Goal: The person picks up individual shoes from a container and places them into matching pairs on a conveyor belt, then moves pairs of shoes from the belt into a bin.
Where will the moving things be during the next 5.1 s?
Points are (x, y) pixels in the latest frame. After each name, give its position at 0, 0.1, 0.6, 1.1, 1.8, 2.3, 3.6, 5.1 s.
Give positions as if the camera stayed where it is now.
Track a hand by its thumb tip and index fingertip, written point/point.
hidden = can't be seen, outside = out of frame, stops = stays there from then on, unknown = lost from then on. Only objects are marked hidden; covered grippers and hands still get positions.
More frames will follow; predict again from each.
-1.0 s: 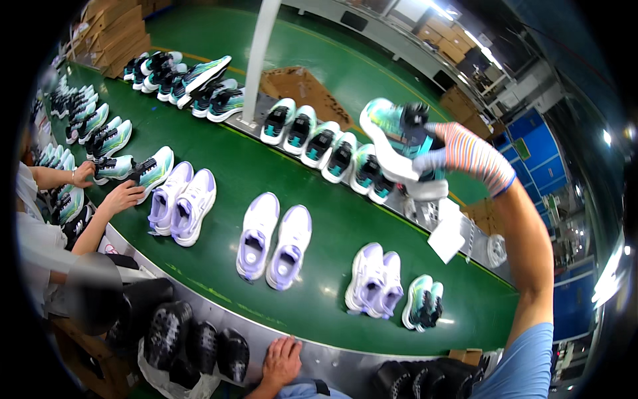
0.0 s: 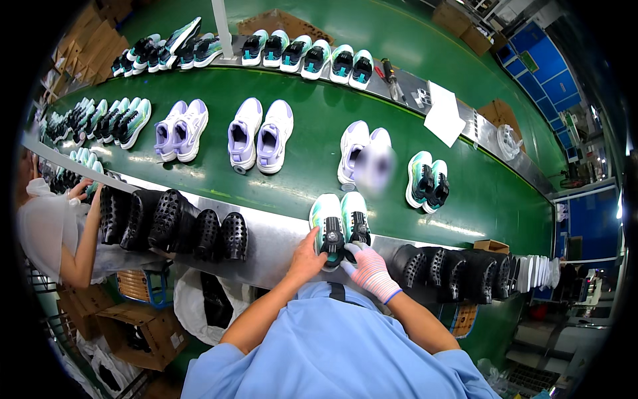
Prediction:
pair of mint green and black sneakers: (340, 227) (340, 226) (334, 225) (480, 166) (466, 205) (467, 199) (460, 195) (460, 195)
left hand: (326, 256)/(315, 229) (325, 253)/(316, 226) (294, 250)/(279, 229) (302, 272)/(290, 239) (298, 275)/(285, 240) (303, 273)/(289, 240) (303, 261)/(300, 235) (299, 249)/(296, 230)
right hand: (343, 263)/(349, 251) (343, 266)/(348, 252) (346, 259)/(347, 243) (479, 187)/(482, 177) (470, 226)/(469, 221) (473, 196)/(478, 196) (337, 247)/(332, 261) (356, 145)/(364, 155)

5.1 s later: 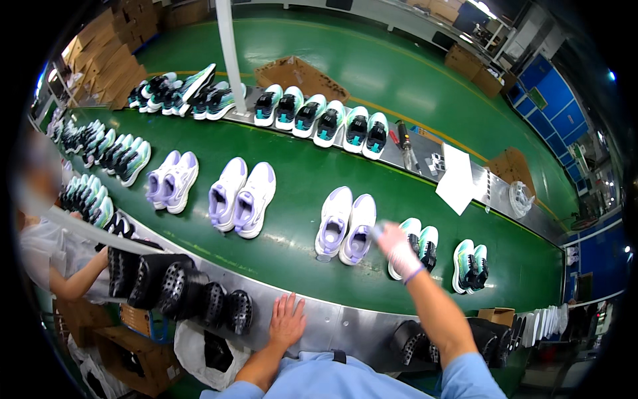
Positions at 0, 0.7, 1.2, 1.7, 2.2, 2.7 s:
pair of mint green and black sneakers: (365, 133) (367, 133) (388, 130) (303, 182) (331, 211) (333, 224)
bunch of small pink and white tags: hidden hidden hidden (192, 301) (192, 301) (276, 327)
left hand: (305, 318)/(303, 301) (307, 324)/(305, 307) (310, 323)/(307, 306) (318, 333)/(317, 324) (314, 355)/(303, 350) (288, 337)/(263, 323)
right hand: (368, 228)/(375, 235) (354, 147)/(364, 141) (391, 152)/(399, 145) (308, 207)/(312, 200) (321, 233)/(333, 227) (292, 328)/(271, 314)

